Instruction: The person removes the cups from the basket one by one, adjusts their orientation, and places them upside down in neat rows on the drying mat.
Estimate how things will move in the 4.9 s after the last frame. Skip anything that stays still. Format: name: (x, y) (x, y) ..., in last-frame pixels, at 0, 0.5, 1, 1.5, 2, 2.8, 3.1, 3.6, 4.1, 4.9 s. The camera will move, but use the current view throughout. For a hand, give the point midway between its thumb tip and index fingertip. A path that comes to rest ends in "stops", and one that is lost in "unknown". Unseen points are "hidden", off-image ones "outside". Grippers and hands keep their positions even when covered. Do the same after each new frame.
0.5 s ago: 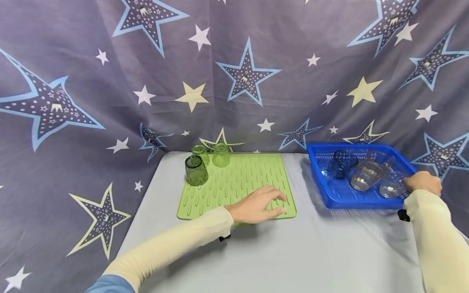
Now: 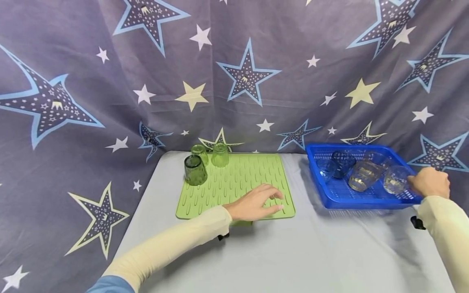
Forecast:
small yellow glass cup: hidden hidden (377, 176) (361, 178) (330, 188) (305, 194) (298, 195) (282, 188) (250, 170) (218, 167)
left hand: (276, 202) (275, 199) (274, 198) (276, 198) (279, 197) (282, 196) (281, 193) (271, 182) (245, 164) (216, 162)

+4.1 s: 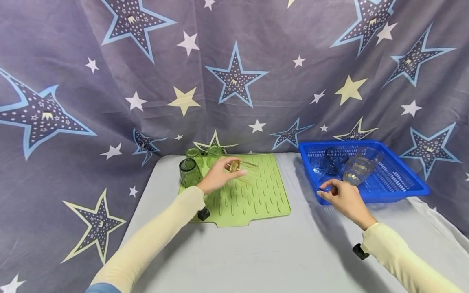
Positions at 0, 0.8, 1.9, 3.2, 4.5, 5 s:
small yellow glass cup: (243, 170) (212, 169) stops
left hand: (238, 165) (210, 164) (213, 168) (250, 183) (268, 207) (265, 205)
right hand: (312, 189) (315, 192) (315, 192) (363, 173) unknown

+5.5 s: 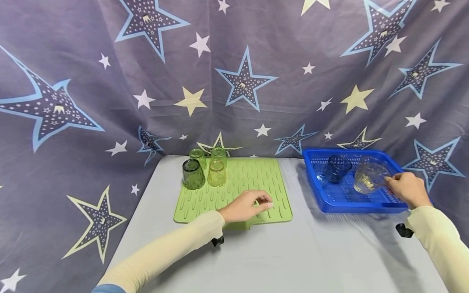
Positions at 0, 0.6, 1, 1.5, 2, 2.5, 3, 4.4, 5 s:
large yellow glass cup: hidden (351, 177) (335, 180) (314, 190) (296, 196) (289, 196) (273, 190) (242, 158) (241, 160)
left hand: (266, 203) (265, 200) (265, 198) (268, 200) (274, 200) (272, 194) (262, 184) (235, 151) (236, 149)

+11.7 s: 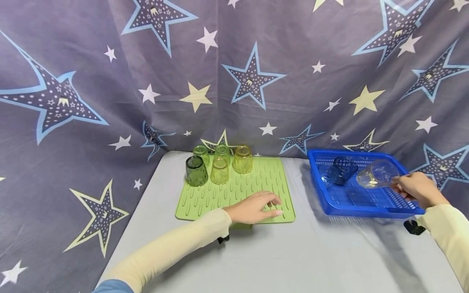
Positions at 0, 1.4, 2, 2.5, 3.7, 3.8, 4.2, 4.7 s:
large yellow glass cup: hidden (338, 186) (314, 199) (303, 203) (256, 179) (249, 181) (233, 178) (211, 184)
left hand: (276, 207) (275, 204) (282, 194) (286, 194) (247, 172) (243, 173) (226, 169) (208, 174)

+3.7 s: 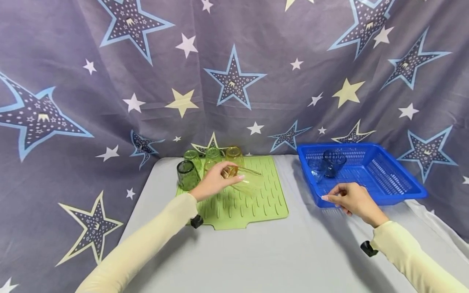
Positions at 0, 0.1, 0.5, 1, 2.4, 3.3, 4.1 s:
large yellow glass cup: (243, 178) (236, 180) (221, 179) (200, 187) (187, 196) (183, 199) (183, 199)
left hand: (236, 172) (232, 173) (215, 171) (198, 177) (187, 186) (213, 176) (247, 194)
right hand: (319, 197) (319, 198) (318, 198) (318, 198) (318, 198) (335, 173) (343, 166)

